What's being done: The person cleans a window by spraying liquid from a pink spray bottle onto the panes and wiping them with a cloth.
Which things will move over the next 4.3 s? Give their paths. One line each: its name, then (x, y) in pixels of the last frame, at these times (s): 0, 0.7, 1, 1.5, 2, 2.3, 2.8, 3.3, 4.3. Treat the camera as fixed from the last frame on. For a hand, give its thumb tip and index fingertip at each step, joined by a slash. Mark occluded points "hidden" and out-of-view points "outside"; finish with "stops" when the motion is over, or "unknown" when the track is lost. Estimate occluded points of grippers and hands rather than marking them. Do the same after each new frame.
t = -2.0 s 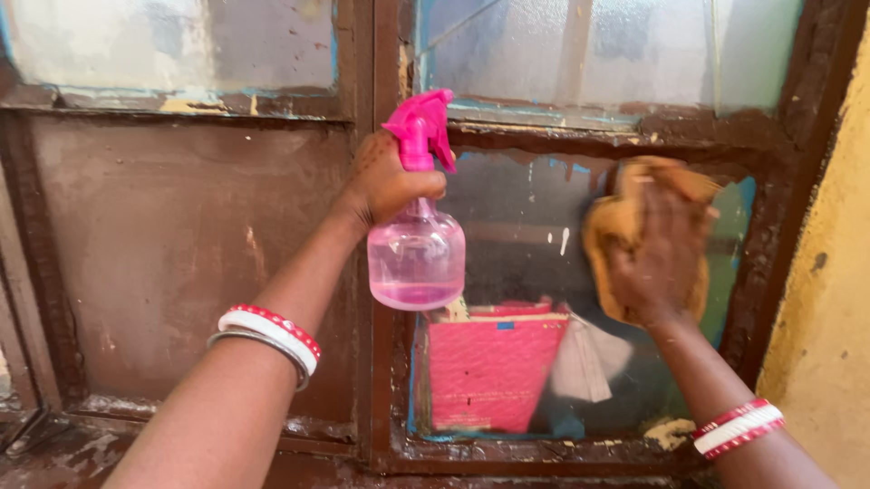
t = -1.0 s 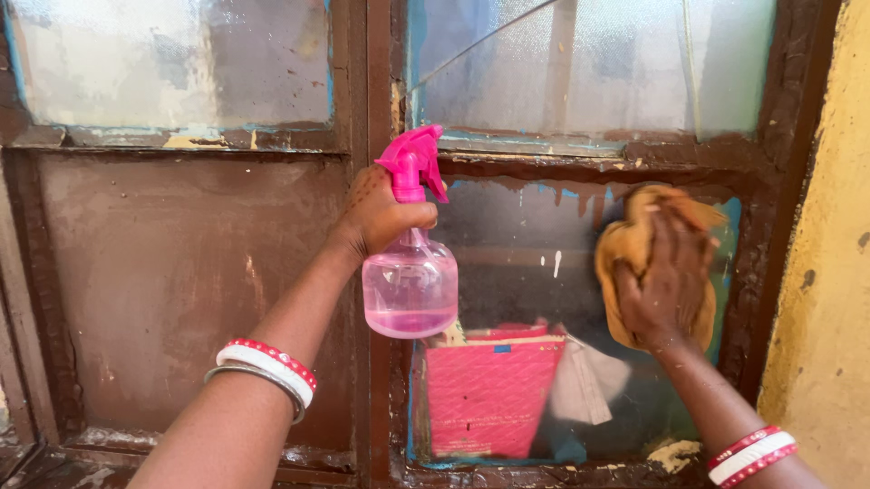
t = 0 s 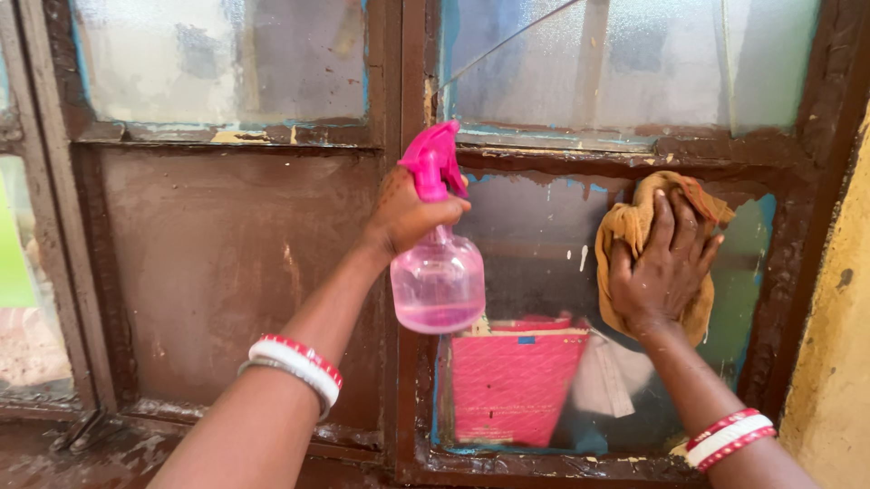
pink spray bottle: (436, 240) (408, 359) (417, 407) (425, 434) (423, 478) outside outside (514, 479) (607, 472)
tan cleaning cloth: (659, 255) (496, 231) (486, 178) (471, 228) (458, 358) (466, 363) (618, 255) (596, 378) (723, 270)
left hand: (459, 207)/(461, 190) (438, 321)/(419, 283) (439, 360)/(417, 330) (445, 394)/(412, 343) (450, 430)/(409, 362) (452, 446)/(415, 377) (504, 444)/(472, 380) (538, 440)/(492, 376) (627, 440)/(581, 369)
right hand: (612, 244)/(648, 194) (447, 260)/(442, 196) (436, 180)/(444, 114) (421, 243)/(422, 180) (420, 393)/(404, 347) (435, 421)/(405, 374) (581, 255)/(578, 213) (551, 411)/(551, 359) (685, 271)/(704, 219)

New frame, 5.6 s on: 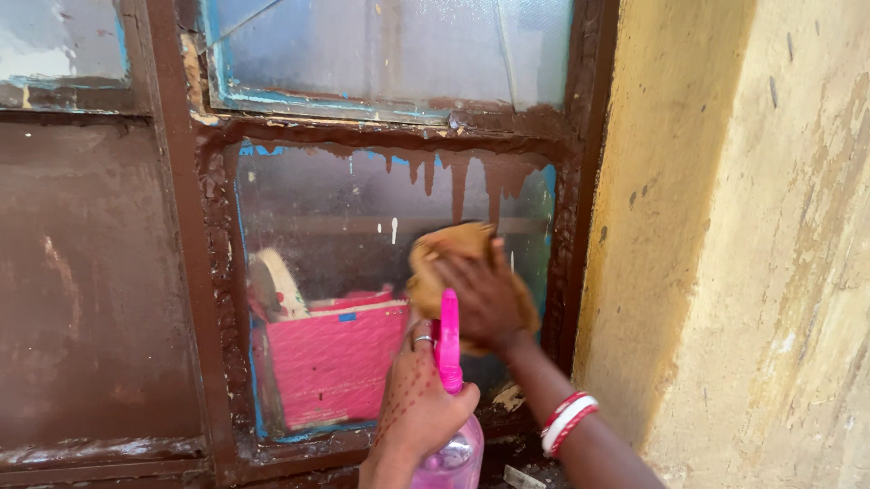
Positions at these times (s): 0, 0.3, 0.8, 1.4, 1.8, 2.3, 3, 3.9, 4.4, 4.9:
pink spray bottle: (449, 410) (484, 416) (530, 392) (495, 418) (393, 440) (282, 478) outside outside outside outside
tan cleaning cloth: (466, 283) (539, 283) (451, 362) (535, 278) (483, 283) (372, 293) (318, 397) (505, 352) (400, 318) (257, 264)
left hand: (465, 382)/(434, 316) (499, 389)/(481, 344) (551, 361)/(524, 312) (513, 378)/(490, 336) (412, 405)/(384, 347) (306, 437)/(264, 372) (267, 477)/(234, 403) (370, 458)/(346, 397) (281, 463)/(256, 399) (209, 487)/(184, 419)
right hand: (429, 304)/(434, 255) (518, 286)/(538, 244) (500, 326)/(517, 280) (507, 277)/(533, 232) (452, 281)/(478, 235) (336, 294)/(346, 245) (297, 432)/(281, 401) (489, 363)/(486, 318) (364, 315)/(385, 265) (210, 266)/(222, 202)

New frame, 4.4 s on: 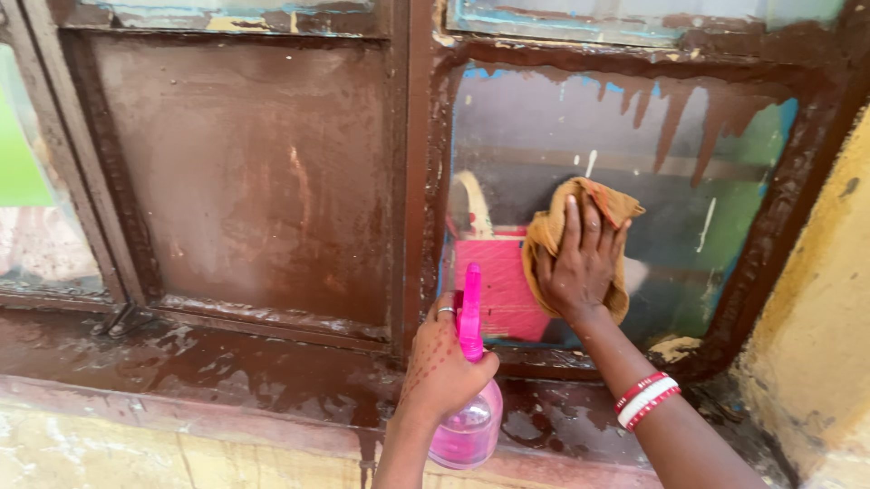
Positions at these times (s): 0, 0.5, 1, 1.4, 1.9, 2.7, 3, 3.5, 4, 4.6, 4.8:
pink spray bottle: (466, 380) (410, 386) (395, 390) (395, 391) (424, 381) (403, 374) (440, 367) (505, 366) (489, 366) (480, 357) (520, 356)
tan cleaning cloth: (580, 250) (470, 182) (450, 258) (452, 310) (542, 194) (452, 293) (493, 295) (668, 248) (596, 218) (484, 286) (536, 299)
left hand: (487, 352)/(461, 299) (431, 358)/(405, 304) (418, 361)/(391, 306) (418, 356)/(387, 296) (443, 347)/(417, 309) (424, 342)/(397, 298) (461, 332)/(434, 286) (522, 337)/(494, 283) (507, 343)/(479, 290) (500, 330)/(468, 275) (537, 331)/(519, 277)
right hand: (542, 243)/(574, 197) (427, 181)/(450, 121) (409, 282)/(402, 238) (427, 339)/(390, 314) (518, 197)/(532, 141) (421, 322)/(414, 289) (468, 322)/(448, 286) (637, 250)/(659, 198) (560, 220)/(585, 167) (468, 308)/(448, 280) (518, 333)/(501, 298)

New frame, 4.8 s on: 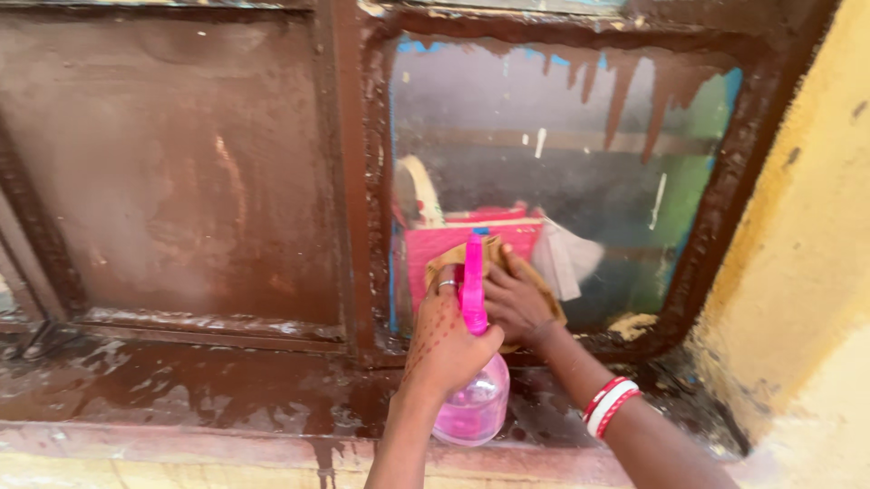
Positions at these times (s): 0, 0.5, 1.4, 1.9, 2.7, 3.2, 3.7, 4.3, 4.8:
pink spray bottle: (472, 353) (531, 356) (528, 374) (528, 374) (528, 374) (528, 374) (528, 375) (617, 375) (613, 372)
tan cleaning cloth: (495, 288) (665, 257) (548, 235) (547, 203) (572, 228) (552, 236) (489, 225) (511, 278) (452, 207)
left hand: (490, 325)/(470, 268) (547, 333)/(518, 279) (517, 285)/(485, 254) (562, 232)/(538, 178) (591, 269)/(591, 207) (561, 253)/(562, 205) (501, 239)/(503, 197) (559, 301)/(551, 250) (486, 221)/(492, 181)
right hand: (478, 324)/(459, 289) (633, 252)/(658, 205) (516, 257)/(512, 207) (505, 211)/(519, 161) (565, 247)/(567, 200) (581, 292)/(580, 279) (530, 332)/(546, 271) (606, 336)/(638, 269) (533, 249)/(558, 193)

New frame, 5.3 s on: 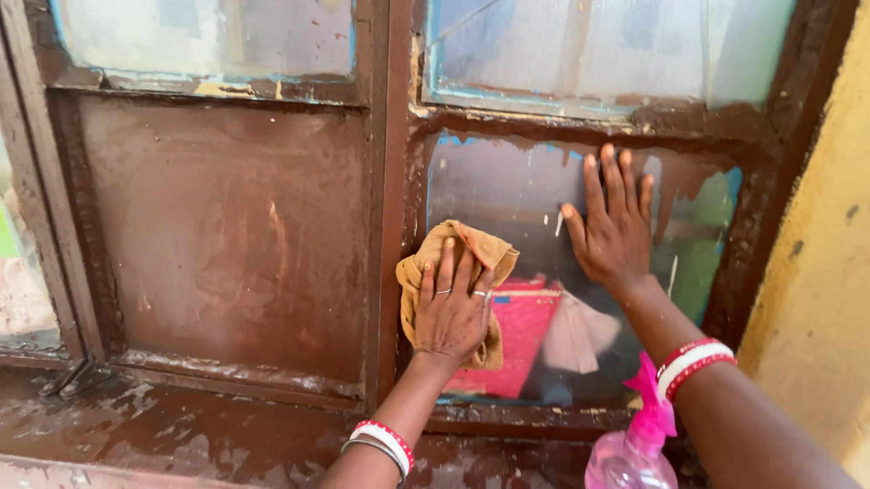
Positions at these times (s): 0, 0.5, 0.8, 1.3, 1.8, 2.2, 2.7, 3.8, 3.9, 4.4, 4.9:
tan cleaning cloth: (454, 289) (498, 193) (457, 200) (440, 189) (411, 157) (408, 268) (413, 218) (458, 154) (454, 157) (413, 183) (412, 218)
left hand: (490, 296)/(489, 260) (538, 202)/(541, 156) (484, 214)/(488, 184) (466, 204)/(468, 172) (434, 166)/(436, 124) (426, 271)/(425, 240) (430, 228)/(432, 191) (493, 153)/(499, 113) (494, 155)/(501, 108) (435, 191)/(437, 153) (431, 218)/(432, 192)
right hand: (565, 207)/(592, 157) (571, 211)/(598, 162) (568, 203)/(596, 157) (542, 170)/(573, 120) (495, 158)/(522, 110) (496, 157)/(524, 107) (497, 159)/(526, 115) (513, 155)/(526, 111) stops

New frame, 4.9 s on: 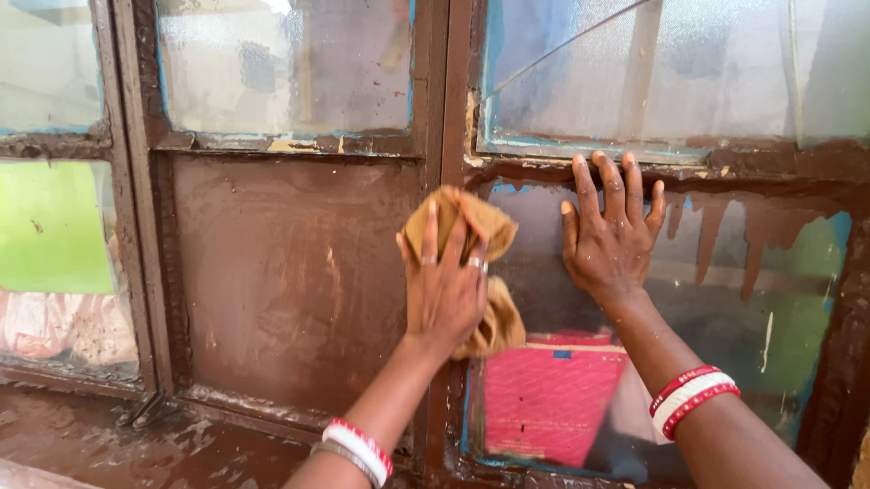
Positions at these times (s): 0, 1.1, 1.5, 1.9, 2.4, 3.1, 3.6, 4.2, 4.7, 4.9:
tan cleaning cloth: (462, 266) (465, 231) (461, 297) (467, 230) (461, 297) (463, 281) (472, 199) (463, 231) (462, 232) (458, 266)
left hand: (481, 266)/(483, 240) (487, 236)/(488, 200) (481, 298)/(484, 268) (488, 236)/(489, 200) (480, 302)/(485, 271) (483, 286)/(486, 252) (497, 203)/(497, 158) (485, 238)/(487, 198) (483, 240)/(484, 208) (483, 272)/(486, 234)

